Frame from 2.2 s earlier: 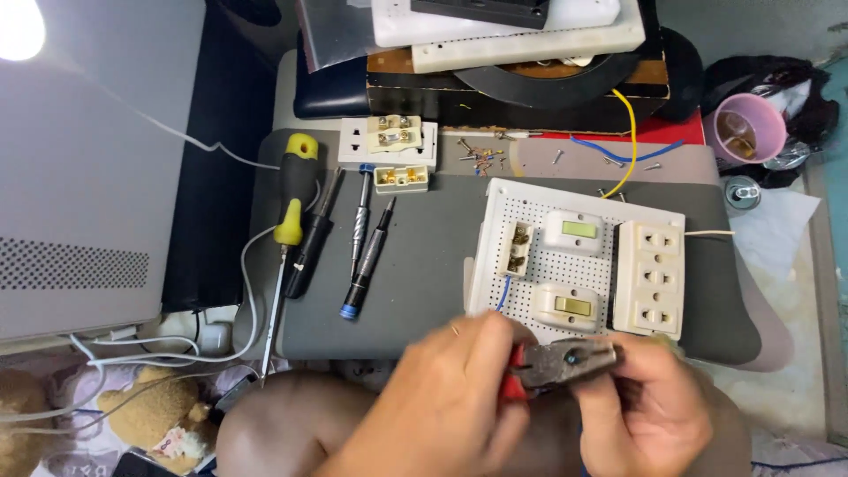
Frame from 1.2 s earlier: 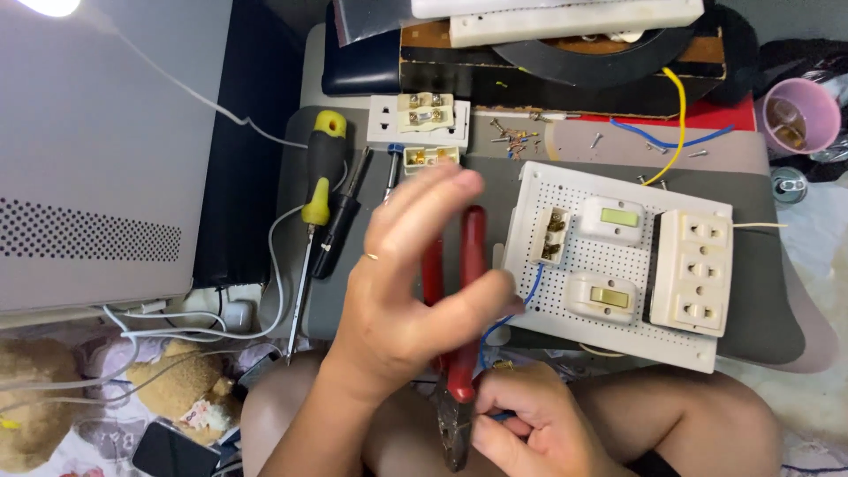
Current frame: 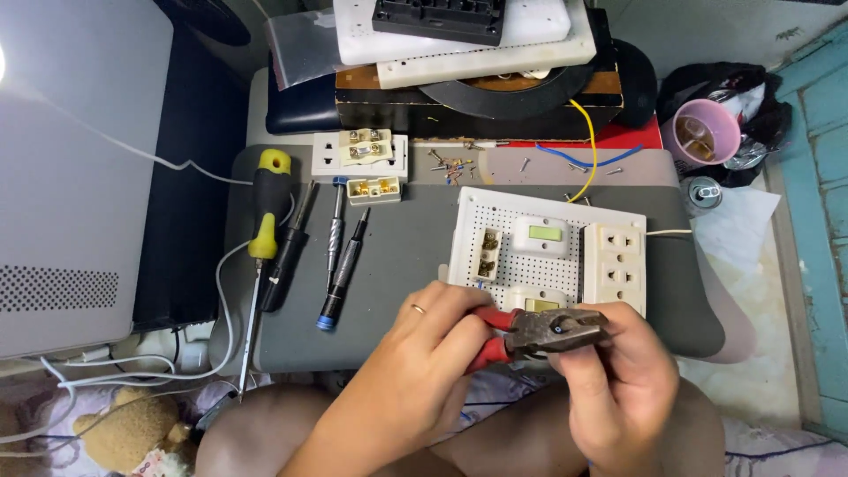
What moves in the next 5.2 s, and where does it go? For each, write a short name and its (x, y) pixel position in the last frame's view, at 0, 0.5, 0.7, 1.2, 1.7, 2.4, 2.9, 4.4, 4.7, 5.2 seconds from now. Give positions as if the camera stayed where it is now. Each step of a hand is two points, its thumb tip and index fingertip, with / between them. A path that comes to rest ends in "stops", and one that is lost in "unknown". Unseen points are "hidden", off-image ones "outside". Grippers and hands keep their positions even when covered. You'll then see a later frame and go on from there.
red-handled pliers: (514, 335) (498, 327) (498, 325) (493, 348) (486, 336) (489, 350) (492, 356) (495, 333) (486, 343) (402, 309)
short blue wire: (558, 330) (555, 332) (554, 333) (545, 367) (535, 339) (547, 343) (552, 350) (556, 346) (552, 361) (566, 394)
left hand: (479, 339)/(488, 330) (446, 356)/(492, 337) (448, 325)/(482, 316) (464, 332)/(454, 332) (458, 318)/(430, 345) (449, 372)/(465, 384) (453, 394)/(471, 398) (471, 331)/(482, 324) (458, 336)/(455, 338) (382, 309)/(416, 316)
right hand: (570, 344)/(562, 327) (568, 344)/(568, 335) (565, 349)/(563, 338) (556, 376)/(546, 343) (547, 353)/(542, 326) (561, 351)/(531, 367) (563, 356)/(536, 373) (562, 358)/(543, 343) (562, 377)/(555, 352) (574, 367)/(536, 373)

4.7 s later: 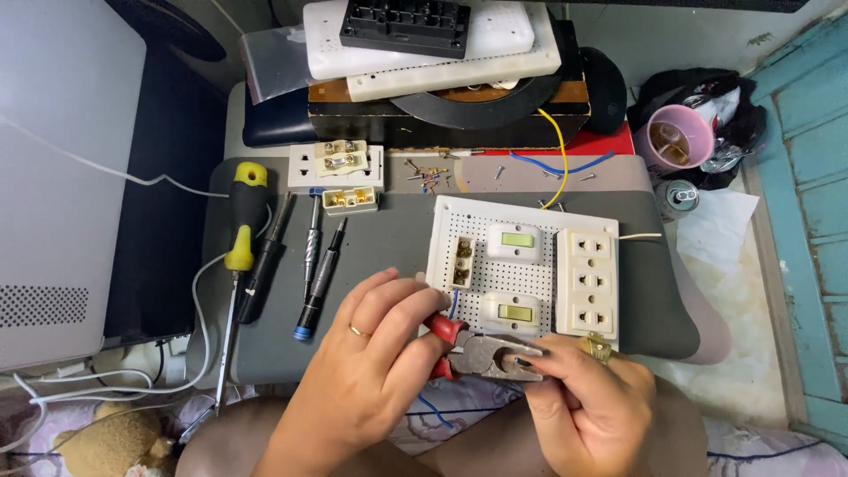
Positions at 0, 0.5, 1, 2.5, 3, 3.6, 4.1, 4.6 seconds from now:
red-handled pliers: (457, 348) (379, 316) (378, 267) (355, 268) stops
short blue wire: (525, 364) (535, 398) (515, 366) (464, 346) (442, 351) (458, 356) (354, 355) (394, 252)
cream fuse holder with blue lead: (462, 261) (462, 261) (462, 261) (462, 261) (462, 261) (462, 261) (462, 263) (506, 316)
left hand: (427, 342)/(427, 344) (358, 317)/(391, 323) (353, 302)/(354, 290) (387, 321)/(392, 332) (428, 343)/(429, 348) (429, 334)/(427, 343) (342, 285)/(355, 296) (399, 253)/(416, 208)
right hand: (534, 381)/(529, 356) (540, 370)/(508, 377) (509, 343)/(488, 340) (472, 339)/(460, 329) (455, 346)/(451, 328) (441, 355)/(462, 334) (437, 279)/(466, 234) (514, 324)/(505, 293)

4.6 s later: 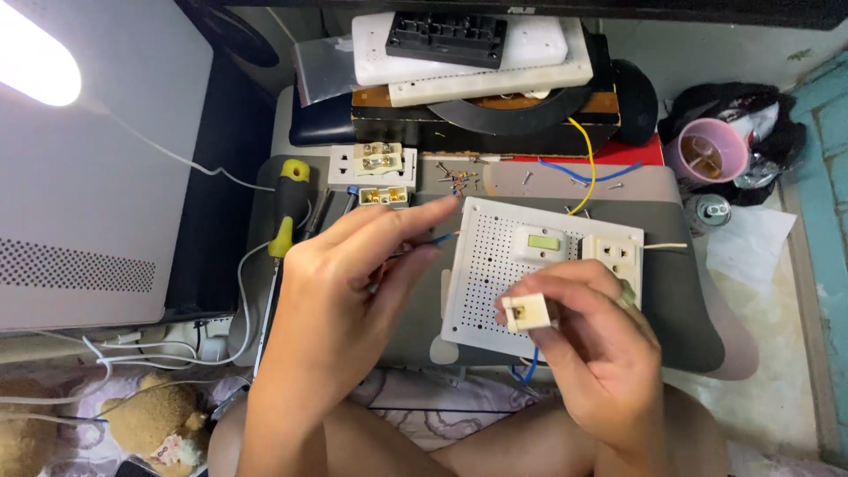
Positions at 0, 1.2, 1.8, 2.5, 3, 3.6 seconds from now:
short blue wire: (427, 244) hidden (463, 334) (475, 347) (480, 378) (409, 321)
cream fuse holder with blue lead: (527, 313) (494, 342) (505, 355) (514, 365) (518, 382) (524, 369)
left hand: (431, 246)/(449, 204) (420, 339)/(457, 327) (453, 325)/(448, 322) (465, 336)/(453, 336) (467, 373)/(462, 368) (419, 321)/(429, 316)
right hand: (535, 321)/(527, 291) (515, 350)/(498, 327) (499, 349)/(487, 321) (502, 369)/(485, 334) (496, 392)/(500, 368) (497, 338)/(507, 314)

